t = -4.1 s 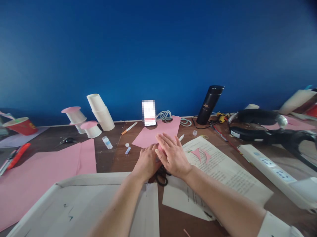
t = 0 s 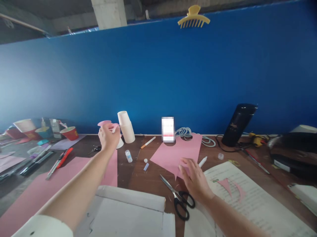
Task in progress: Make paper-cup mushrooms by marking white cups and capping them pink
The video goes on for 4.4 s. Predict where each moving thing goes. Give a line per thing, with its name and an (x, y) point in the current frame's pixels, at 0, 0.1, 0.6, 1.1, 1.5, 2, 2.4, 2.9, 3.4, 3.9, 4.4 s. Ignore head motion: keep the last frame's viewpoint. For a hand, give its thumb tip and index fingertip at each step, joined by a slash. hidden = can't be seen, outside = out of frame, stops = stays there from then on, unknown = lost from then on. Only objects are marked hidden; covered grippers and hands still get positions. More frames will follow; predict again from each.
white paper cup: (123, 119) (123, 119) (123, 119) (123, 116) (119, 107) (144, 115) (154, 162) (153, 158) (162, 159) (172, 162) (183, 174)
left hand: (119, 126)/(114, 122) (122, 123)/(114, 119) (128, 112)/(118, 111) (125, 110)/(117, 107) (122, 103)/(115, 99) (134, 113)/(136, 114) (144, 156)/(151, 150) (141, 153)/(146, 149) (156, 157)/(159, 153) (162, 158)/(167, 158) (169, 163)/(176, 164)
right hand: (181, 167)/(180, 159) (181, 167)/(180, 160) (180, 168)/(178, 162) (179, 168)/(177, 165) (180, 167)/(177, 165) (183, 167)/(181, 159) (190, 169)/(185, 160) (187, 169)/(181, 162) (188, 173)/(183, 166) (180, 179)/(184, 159) (179, 184)/(186, 160)

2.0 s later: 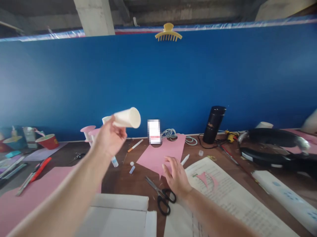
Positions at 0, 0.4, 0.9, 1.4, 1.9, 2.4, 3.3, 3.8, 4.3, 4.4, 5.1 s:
white paper cup: (127, 118) (139, 164) (137, 159) (146, 160) (155, 162) (164, 171) (165, 170) (166, 165) (167, 162) (167, 162) (159, 164)
left hand: (116, 117)/(119, 118) (127, 158)/(134, 151) (125, 155)/(131, 151) (140, 158)/(144, 154) (146, 159)/(151, 158) (151, 163)/(158, 163) (153, 163)/(156, 166) (138, 162)/(138, 160) (149, 167)/(149, 160) (153, 172)/(151, 158) (154, 173)/(151, 154)
right hand: (166, 166)/(164, 159) (171, 167)/(166, 159) (169, 167)/(163, 161) (169, 170)/(164, 164) (161, 176)/(165, 158) (160, 182)/(166, 158) (162, 177)/(168, 157) (163, 171)/(171, 155) (170, 164)/(172, 153) (170, 164)/(171, 153) (167, 164)/(166, 162)

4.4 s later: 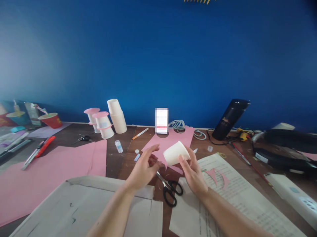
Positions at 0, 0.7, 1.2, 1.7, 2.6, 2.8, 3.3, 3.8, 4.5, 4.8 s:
white paper cup: (176, 154) (168, 155) (170, 149) (153, 139) (153, 143) (152, 145) (153, 145) (154, 144) (153, 141) (156, 144)
white marker with blue end: (194, 152) (194, 152) (194, 152) (194, 152) (194, 152) (188, 159) (185, 150) (186, 152) (178, 165) (178, 164)
left hand: (161, 163)/(160, 148) (162, 164)/(161, 144) (168, 161)/(171, 160) (154, 150)/(153, 156) (152, 151)/(153, 157) (151, 150)/(150, 153) (150, 150)/(148, 151) (150, 150)/(149, 150) (151, 150)/(150, 149) (155, 153)/(154, 150)
right hand: (181, 156)/(181, 145) (177, 156)/(175, 154) (177, 157)/(171, 159) (202, 143)/(205, 139) (193, 153)/(189, 150) (193, 159)/(188, 155) (196, 155)/(191, 152) (193, 150)/(189, 150) (172, 162)/(166, 154) (172, 161)/(167, 154)

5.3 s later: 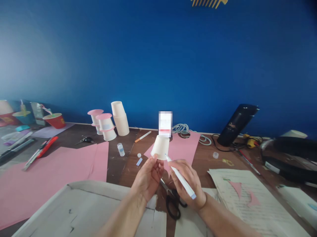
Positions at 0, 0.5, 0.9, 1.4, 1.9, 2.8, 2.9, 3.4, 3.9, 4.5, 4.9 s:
white paper cup: (160, 147) (163, 150) (163, 149) (164, 150) stops
left hand: (156, 157)/(158, 158) (160, 160)/(160, 160) (161, 161)/(161, 161) (162, 161)/(163, 161) stops

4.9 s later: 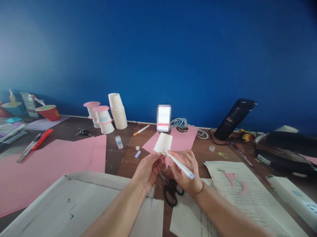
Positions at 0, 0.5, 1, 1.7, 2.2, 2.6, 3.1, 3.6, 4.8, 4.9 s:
white paper cup: (163, 144) (163, 144) (163, 143) (163, 144) (162, 143) (166, 144) (170, 148) (161, 147) stops
white marker with blue end: (180, 165) (180, 165) (180, 165) (179, 166) (179, 168) (191, 148) (187, 148) (186, 165) stops
left hand: (161, 154)/(162, 154) (161, 153)/(162, 154) (160, 153)/(162, 154) (160, 153)/(161, 154) (159, 153)/(160, 153) (159, 153)/(159, 153) (169, 158)/(169, 158) (164, 154)/(163, 157) (168, 156)/(169, 157) (168, 156)/(169, 156)
right hand: (171, 160)/(167, 153) (171, 160)/(167, 153) (171, 160)/(166, 154) (170, 161)/(165, 155) (170, 163)/(165, 157) (183, 144)/(185, 138) (175, 144)/(175, 139) (178, 158)/(173, 147) (174, 160)/(174, 155) (174, 159)/(174, 155)

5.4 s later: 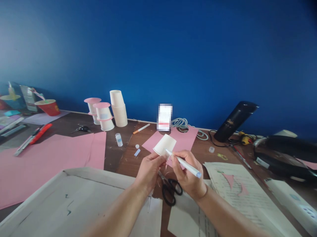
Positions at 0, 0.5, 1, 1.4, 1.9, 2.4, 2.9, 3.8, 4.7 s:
left hand: (168, 155)/(169, 156) (168, 155)/(168, 158) (166, 154)/(166, 157) (166, 154)/(165, 156) (163, 153)/(162, 155) (163, 153)/(163, 153) (162, 153)/(162, 152) stops

